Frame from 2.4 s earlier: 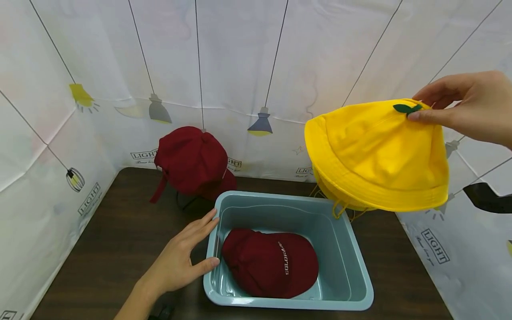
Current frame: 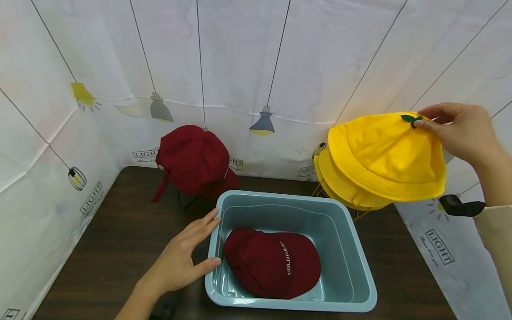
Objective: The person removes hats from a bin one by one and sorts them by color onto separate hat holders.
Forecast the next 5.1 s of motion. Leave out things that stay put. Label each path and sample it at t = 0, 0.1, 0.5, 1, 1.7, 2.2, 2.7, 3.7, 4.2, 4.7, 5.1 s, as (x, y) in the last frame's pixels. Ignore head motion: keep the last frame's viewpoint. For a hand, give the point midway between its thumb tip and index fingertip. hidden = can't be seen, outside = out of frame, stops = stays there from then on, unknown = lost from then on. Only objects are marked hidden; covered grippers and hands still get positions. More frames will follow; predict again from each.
yellow bucket hat with green sprout: (389, 156) (385, 159) (378, 163) (372, 166) (367, 168) stops
right hand: (424, 120) (419, 122) (411, 128) (403, 131) (398, 138) (397, 138) (409, 133) (394, 143) (367, 163) (336, 184) (315, 197)

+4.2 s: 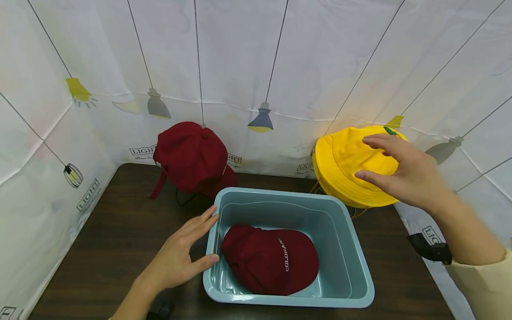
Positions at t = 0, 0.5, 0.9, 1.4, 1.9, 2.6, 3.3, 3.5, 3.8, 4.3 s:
right hand: (366, 161) (334, 181) (313, 194) (293, 206) (272, 227) (260, 244) (255, 248) (255, 250) (258, 252) (258, 253)

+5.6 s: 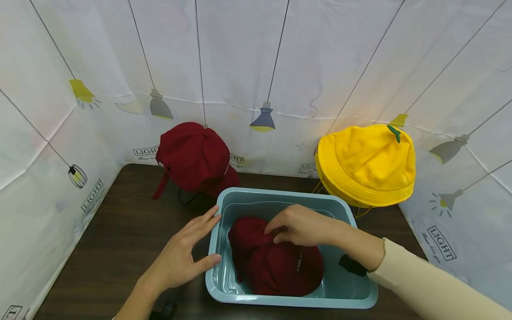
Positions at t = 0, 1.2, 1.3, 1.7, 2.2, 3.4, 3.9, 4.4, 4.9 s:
dark red baseball cap: (275, 258) (276, 252) (274, 252) (275, 247) (279, 228) (271, 180) (255, 163) (238, 154) (222, 146)
right hand: (276, 237) (284, 224) (283, 223) (289, 218) (301, 202) (290, 149) (274, 127) (255, 118) (238, 112)

